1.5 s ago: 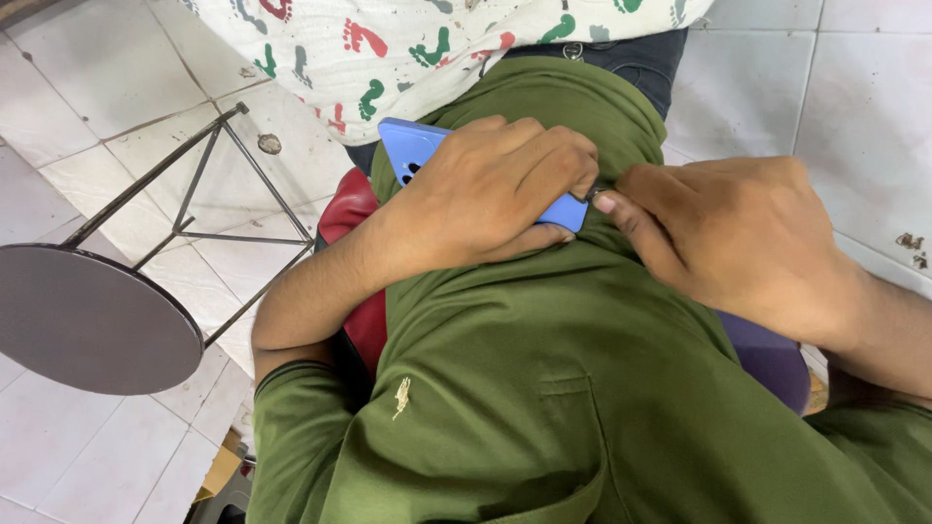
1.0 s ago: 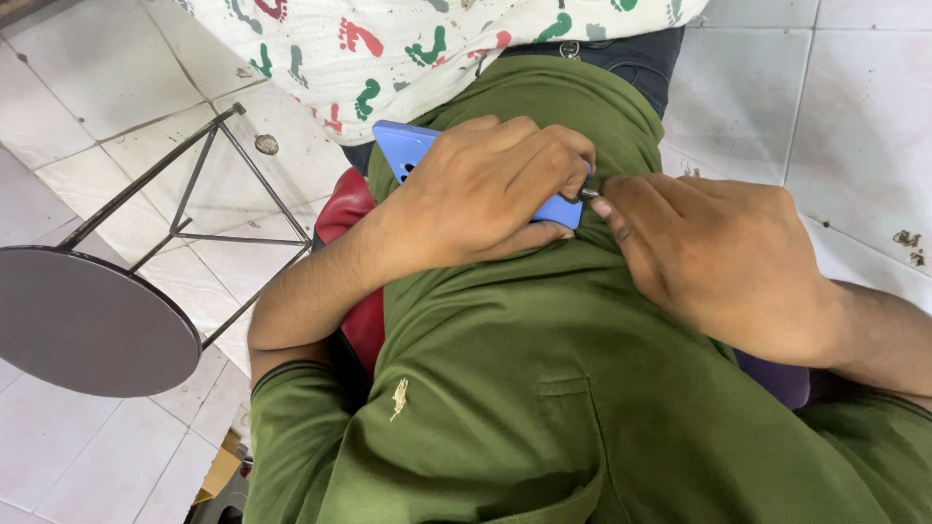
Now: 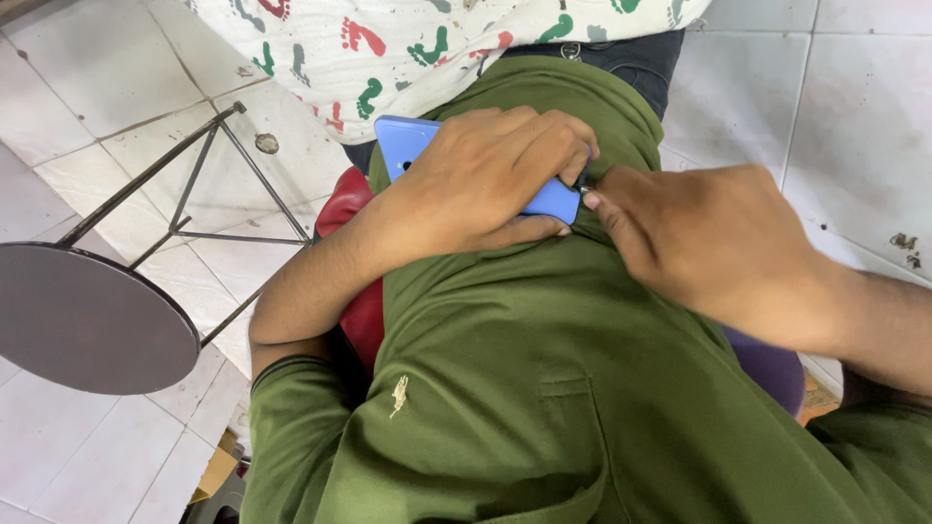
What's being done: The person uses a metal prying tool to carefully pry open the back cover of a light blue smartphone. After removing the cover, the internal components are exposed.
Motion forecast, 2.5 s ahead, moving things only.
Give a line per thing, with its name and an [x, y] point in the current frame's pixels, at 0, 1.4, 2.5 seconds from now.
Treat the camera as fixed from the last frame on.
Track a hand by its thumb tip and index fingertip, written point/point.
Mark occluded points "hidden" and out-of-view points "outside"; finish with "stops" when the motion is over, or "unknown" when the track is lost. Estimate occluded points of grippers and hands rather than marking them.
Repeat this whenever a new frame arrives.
light blue smartphone: [479, 170] [477, 173] [468, 7]
light blue phone back cover: [479, 172] [474, 174] [466, 15]
metal prying tool: [585, 189] [577, 217] hidden
left hand: [555, 233]/[568, 166] [560, 227]/[546, 181] outside
right hand: [594, 207]/[609, 203] [587, 229]/[618, 226] outside

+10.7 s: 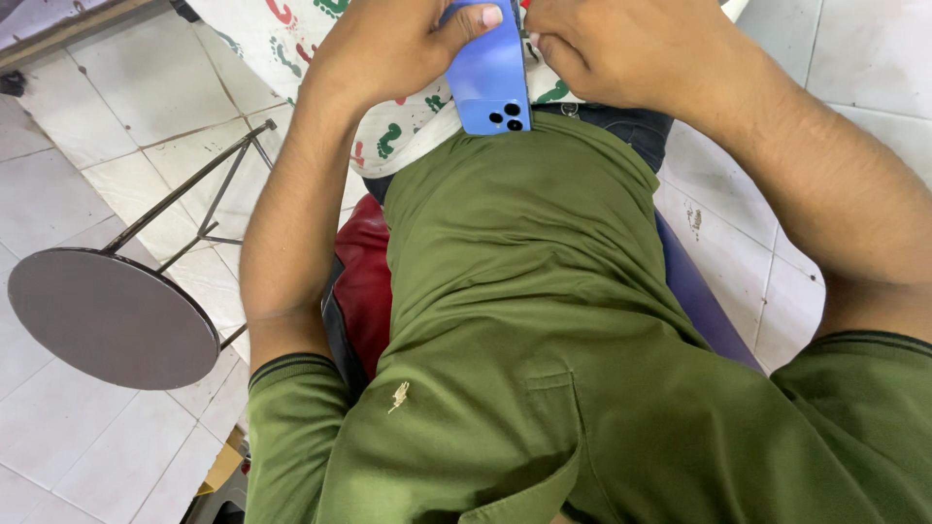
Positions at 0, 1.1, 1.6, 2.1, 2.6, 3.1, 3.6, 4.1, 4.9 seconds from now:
light blue smartphone: [488, 58] [475, 49] [473, 45] [476, 46] [467, 44] [466, 47] [468, 47] [455, 48] [479, 83]
light blue phone back cover: [486, 61] [473, 59] [472, 57] [474, 58] [463, 61] [462, 64] [465, 69] [453, 57] [483, 125]
metal prying tool: hidden [533, 20] [547, 25] [551, 36] [514, 61] [556, 39] [540, 15] [591, 19] [591, 19]
left hand: [502, 21]/[474, 19] [492, 22]/[472, 2] [495, 34]/outside [491, 40]/[470, 2] [479, 51]/[467, 21] [472, 59]/[457, 32] [458, 73]/[471, 34] outside [410, 64]/[524, 52]
right hand: [554, 46]/[545, 32] [524, 43]/[520, 51] [529, 42]/[531, 43] [526, 51]/[533, 49] [526, 67]/[528, 63] [534, 52]/[535, 48] [547, 36]/[528, 5] [489, 85]/[505, 35] [527, 122]/[514, 108]

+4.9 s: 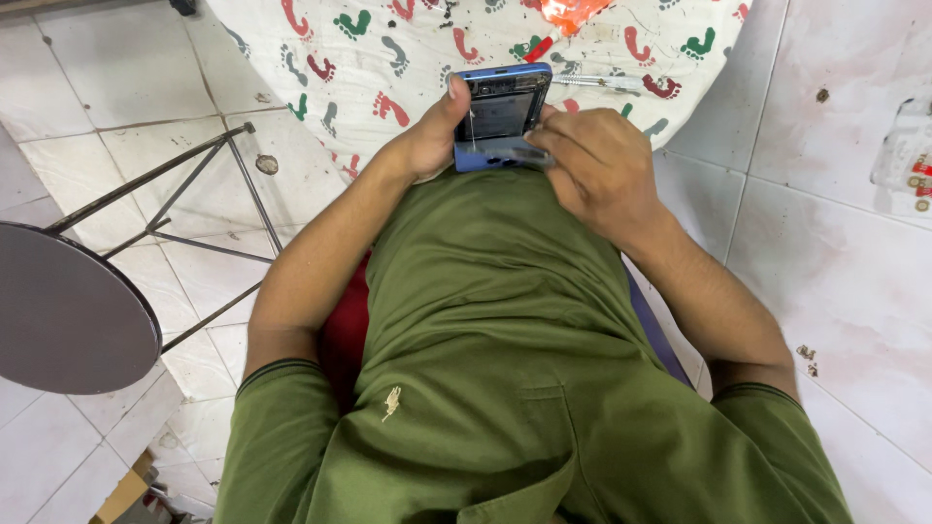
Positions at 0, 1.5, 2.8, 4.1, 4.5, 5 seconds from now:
light blue smartphone: [499, 116] [508, 110] [524, 132] [519, 134] [516, 130] [511, 122]
light blue phone back cover: [502, 151] [510, 167] [515, 204] [513, 209] stops
left hand: [449, 88]/[537, 98] [488, 96]/[534, 106] [503, 145]/[538, 120] [501, 145]/[545, 139] [499, 140]/[550, 124] [493, 124]/[553, 116]
right hand: [540, 155]/[534, 141] [539, 179]/[521, 146] [542, 197]/[527, 185] [542, 204]/[525, 191] stops

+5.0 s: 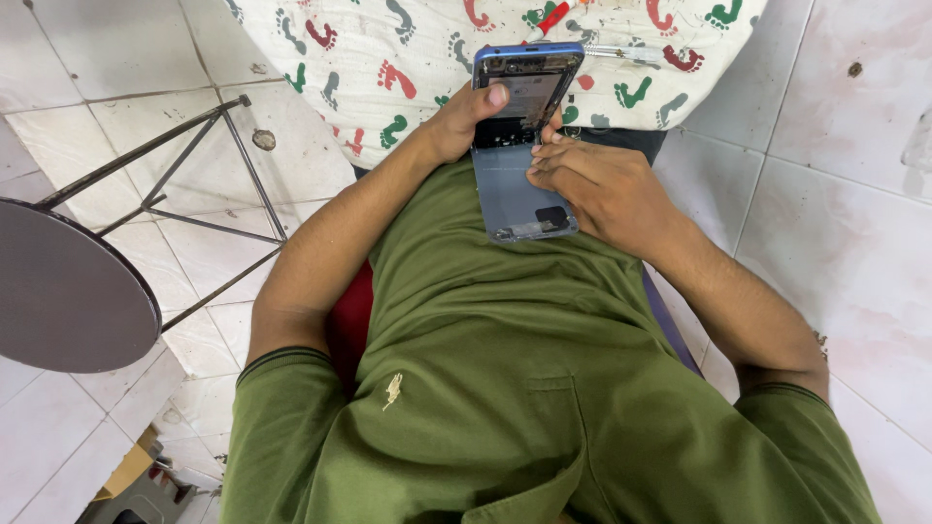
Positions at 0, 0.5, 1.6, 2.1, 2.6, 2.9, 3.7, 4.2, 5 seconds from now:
light blue smartphone: [523, 95] [537, 58] [537, 18] outside outside outside outside outside outside
light blue phone back cover: [523, 192] [526, 199] [513, 232] [500, 240] [488, 242] [488, 231] [489, 219] [667, 139] outside
left hand: [504, 97]/[566, 89] [512, 59]/[583, 54] [450, 61]/[603, 33] outside outside outside outside outside outside
right hand: [551, 188]/[537, 176] [555, 185]/[544, 176] [550, 221]/[541, 206] [545, 224]/[528, 199] [536, 232]/[515, 200] [540, 226]/[518, 194] [533, 201]/[520, 186] [656, 126]/[669, 131] outside/[885, 11]

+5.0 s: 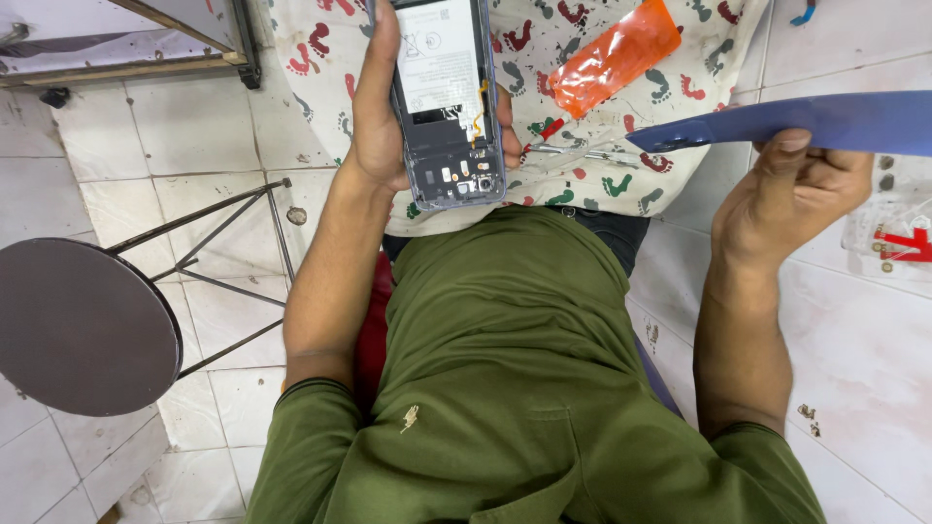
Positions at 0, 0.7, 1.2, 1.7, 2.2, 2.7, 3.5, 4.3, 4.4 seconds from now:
light blue smartphone: [441, 84] [466, 125] [478, 143] [515, 167] [525, 172] [533, 192] [520, 231] [540, 140] [523, 99]
light blue phone back cover: [808, 124] [650, 70] [609, 61] stops
left hand: [372, 21]/[496, 67] [449, 75]/[514, 99] [474, 101]/[506, 135] [515, 117]/[553, 140] [535, 135]/[554, 160] [547, 177]/[557, 188] [538, 235]/[537, 228] [463, 128]/[499, 121] [443, 98]/[480, 73]
right hand: [795, 138]/[785, 145] [683, 95]/[667, 64] [593, 138]/[593, 100] [543, 169]/[551, 164] [565, 183]/[588, 175] [625, 158]/[645, 158] [651, 71]/[621, 58] [606, 142]/[628, 112] [580, 170]/[622, 144]

